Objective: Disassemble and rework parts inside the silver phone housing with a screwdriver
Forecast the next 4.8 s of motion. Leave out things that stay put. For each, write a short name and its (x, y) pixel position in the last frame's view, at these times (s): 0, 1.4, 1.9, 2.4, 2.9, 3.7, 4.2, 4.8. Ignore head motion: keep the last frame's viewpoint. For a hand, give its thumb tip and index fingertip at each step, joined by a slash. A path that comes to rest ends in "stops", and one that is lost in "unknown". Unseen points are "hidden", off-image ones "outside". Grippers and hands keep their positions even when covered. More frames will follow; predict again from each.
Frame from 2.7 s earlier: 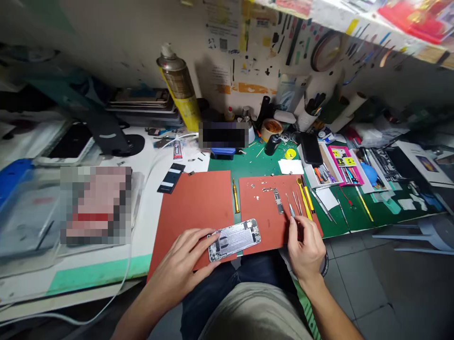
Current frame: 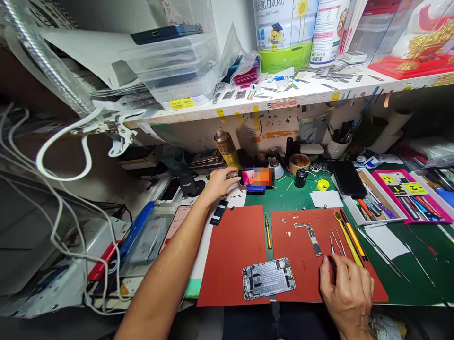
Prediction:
silver screwdriver with red cap: (333, 259) (324, 286) (308, 309) (274, 298) (273, 299) (267, 299) (265, 294) (262, 294)
left hand: (241, 174)/(238, 171) (258, 310)/(255, 271) (261, 298)/(255, 279) (261, 299)/(258, 277) stops
right hand: (326, 259)/(332, 255) (314, 289)/(325, 285) (299, 305)/(311, 294) (274, 299)/(270, 295) (271, 298)/(268, 295) (269, 306)/(262, 299) (265, 301)/(260, 299) (265, 299)/(260, 297)

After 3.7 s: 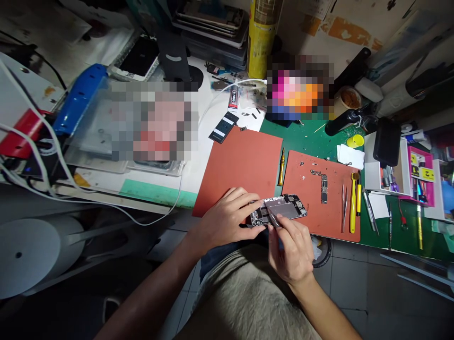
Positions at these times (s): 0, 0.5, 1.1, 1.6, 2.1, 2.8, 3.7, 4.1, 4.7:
silver screwdriver with red cap: (276, 227) (275, 223) (273, 222) (271, 221) (272, 229) (271, 230) (270, 230) stops
left hand: (261, 222)/(265, 208) (260, 221)/(266, 208) (260, 221)/(265, 208) (261, 221)/(265, 208) (261, 224)/(255, 214) stops
right hand: (273, 231)/(274, 227) (271, 227)/(273, 227) (272, 226)/(274, 225) (272, 223)/(273, 225) (270, 231)/(274, 230) (268, 229)/(270, 228) (266, 232)/(268, 229) (265, 236)/(264, 230) (265, 230)/(267, 228)

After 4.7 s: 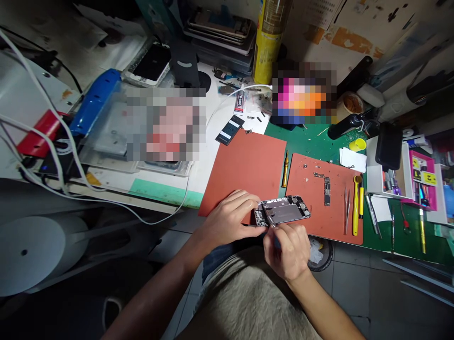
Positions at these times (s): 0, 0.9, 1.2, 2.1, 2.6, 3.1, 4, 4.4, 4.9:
silver phone housing: (282, 211) (282, 210) (282, 210) (282, 206) (282, 203) (280, 211) (274, 228) (273, 231) (269, 245)
silver screwdriver with red cap: (273, 232) (272, 228) (272, 225) (357, 240) (358, 236) (352, 214) (344, 218) stops
left hand: (263, 222)/(260, 214) (260, 222)/(261, 211) (259, 222)/(262, 211) (264, 219)/(264, 205) (267, 217)/(263, 207) (266, 228)/(266, 206) (257, 237)/(276, 211) (268, 221)/(269, 190) (276, 217)/(275, 212)
right hand: (269, 230)/(272, 228) (267, 230)/(267, 232) (269, 228)/(269, 227) (357, 237)/(371, 239) (363, 237)/(372, 248) (346, 220)/(345, 219) (285, 219)/(279, 205) (288, 225)/(279, 219) (280, 245)/(278, 239)

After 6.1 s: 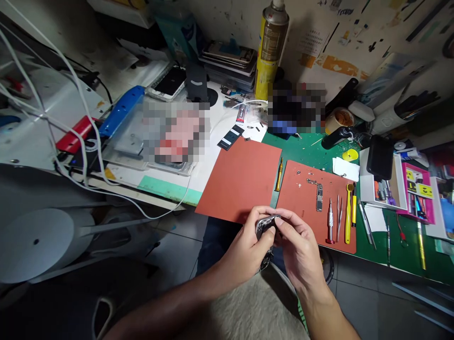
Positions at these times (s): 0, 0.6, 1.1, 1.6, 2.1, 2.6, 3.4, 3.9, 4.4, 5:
silver phone housing: (266, 238) (268, 235) (268, 235) (267, 238) (262, 250) stops
right hand: (277, 218)/(272, 213) (276, 219)/(276, 215) (275, 219)/(275, 214) (276, 219)/(275, 217) (277, 222)/(274, 220) (278, 223)/(275, 221) (279, 223)/(275, 222) (279, 223)/(275, 222) (281, 223)/(275, 221) (286, 227)/(278, 224)

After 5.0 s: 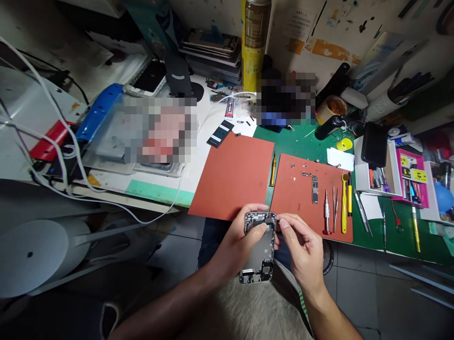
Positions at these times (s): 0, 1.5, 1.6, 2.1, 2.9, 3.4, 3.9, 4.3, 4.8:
silver phone housing: (258, 247) (261, 242) (261, 242) (261, 242) (264, 241) (260, 242) (263, 240) (264, 239) (263, 235)
left hand: (270, 223)/(266, 211) (266, 220)/(270, 215) (268, 220)/(270, 214) (266, 215)/(271, 211) (269, 220)/(275, 212) (270, 219)/(270, 213) (267, 216)/(268, 207) (266, 217)/(268, 206) (265, 213)/(269, 204)
right hand: (281, 223)/(273, 220) (278, 225)/(273, 223) (277, 225)/(272, 222) (281, 223)/(274, 220) (282, 223)/(276, 221) (278, 223)/(273, 222) (279, 220)/(274, 220) (275, 218)/(273, 219) (276, 214)/(271, 216)

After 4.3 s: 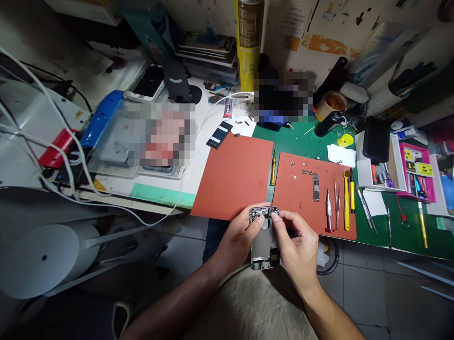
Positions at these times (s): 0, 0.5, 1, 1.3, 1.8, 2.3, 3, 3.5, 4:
silver phone housing: (265, 238) (264, 234) (259, 223) (258, 223) (254, 220) (250, 197) stops
left hand: (266, 216)/(269, 206) (265, 213)/(269, 203) (262, 200)/(262, 193) (267, 198)/(261, 196) (265, 196)/(254, 185) (213, 199)/(208, 190) (243, 199)/(243, 197) (247, 202)/(248, 202) (247, 204)/(249, 203)
right hand: (275, 217)/(273, 218) (276, 213)/(272, 215) (277, 236)/(266, 238) (276, 238)/(264, 235) (268, 238)/(257, 236) (259, 210)/(252, 213) (258, 213)/(253, 213) (254, 209)/(245, 213) (254, 209)/(246, 211)

